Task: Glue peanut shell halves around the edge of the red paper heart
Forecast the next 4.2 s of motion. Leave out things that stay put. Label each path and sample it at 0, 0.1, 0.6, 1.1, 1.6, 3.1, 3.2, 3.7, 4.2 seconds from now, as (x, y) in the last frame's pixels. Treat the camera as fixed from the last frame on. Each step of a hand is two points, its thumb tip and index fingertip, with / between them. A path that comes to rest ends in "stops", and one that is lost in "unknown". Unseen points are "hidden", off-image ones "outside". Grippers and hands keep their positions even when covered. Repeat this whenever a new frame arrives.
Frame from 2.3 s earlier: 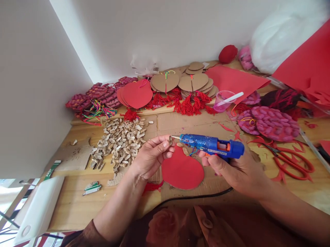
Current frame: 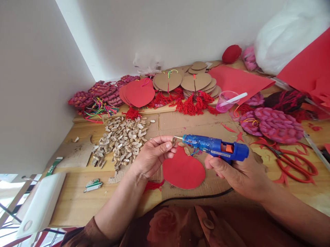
blue hot glue gun: (218, 148) (218, 147) (216, 148) (220, 146) (218, 144) (203, 155) (201, 154) (200, 152) (204, 148)
left hand: (174, 144)/(174, 142) (174, 144)/(174, 142) (173, 143)/(172, 142) (173, 142)/(175, 138) (164, 134)/(165, 135) (145, 195)/(147, 197) (149, 190)/(150, 192) (182, 181)/(189, 174) (185, 183)/(196, 175)
right hand: (208, 160)/(211, 167) (208, 159)/(210, 167) (207, 158)/(211, 170) (211, 157)/(205, 158) (213, 153)/(204, 156) (196, 165)/(193, 167) (190, 169)/(190, 168) (189, 179)/(190, 165) (191, 176)/(194, 164)

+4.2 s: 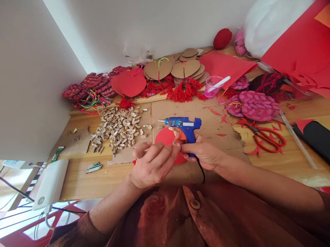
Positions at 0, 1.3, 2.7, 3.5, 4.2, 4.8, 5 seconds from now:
blue hot glue gun: (187, 126) (199, 124) (190, 135) stops
left hand: (169, 154)/(179, 148) (152, 125)/(152, 125) (149, 127)/(151, 125) (149, 127)/(151, 125) (149, 127)/(150, 126) stops
right hand: (174, 149)/(179, 141) (189, 130)/(183, 138) (181, 145)/(193, 158) (180, 145)/(192, 158) (179, 144)/(193, 157) (179, 143)/(190, 156) (179, 142)/(191, 158)

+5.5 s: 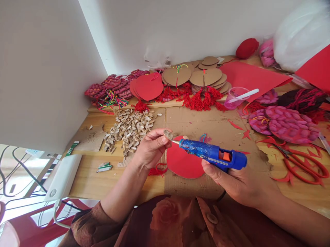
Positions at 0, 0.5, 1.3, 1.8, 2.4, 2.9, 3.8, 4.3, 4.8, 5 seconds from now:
blue hot glue gun: (214, 154) (216, 152) (216, 135) (209, 135) stops
peanut shell half: (168, 135) (167, 134) (173, 135) (179, 138) stops
left hand: (169, 138)/(167, 137) (168, 137)/(167, 134) (173, 139)/(170, 134) (178, 137)/(177, 139) (178, 136)/(177, 137) (179, 136)/(180, 137) (173, 134)/(178, 132) (178, 138)/(183, 138) (178, 138)/(184, 138) (176, 136)/(180, 133)
right hand: (203, 164)/(216, 179) (204, 161)/(216, 178) (207, 141)/(200, 147) (200, 139)/(194, 142) stops

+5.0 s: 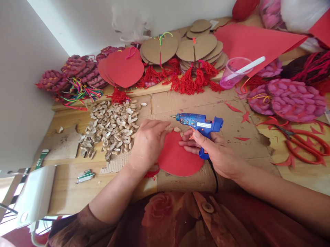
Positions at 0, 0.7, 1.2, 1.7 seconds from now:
left hand: (165, 129)/(170, 125) (166, 131)/(170, 131) (166, 130)/(170, 132) (163, 131)/(171, 127)

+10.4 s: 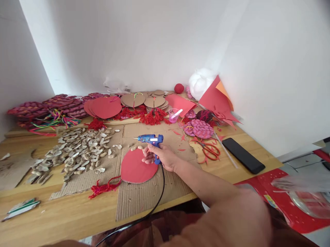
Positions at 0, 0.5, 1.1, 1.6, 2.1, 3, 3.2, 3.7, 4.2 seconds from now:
blue hot glue gun: (153, 141) (155, 140) (155, 142) (130, 144) (129, 152) (131, 158) (130, 159) (129, 160) (131, 161)
long translucent glue stick: (226, 150) (226, 150) (226, 150) (226, 150) (223, 156) hidden hidden hidden hidden
right hand: (147, 146)/(143, 148) (149, 144)/(148, 151) (156, 146)/(143, 154) (202, 153)/(204, 155) unknown

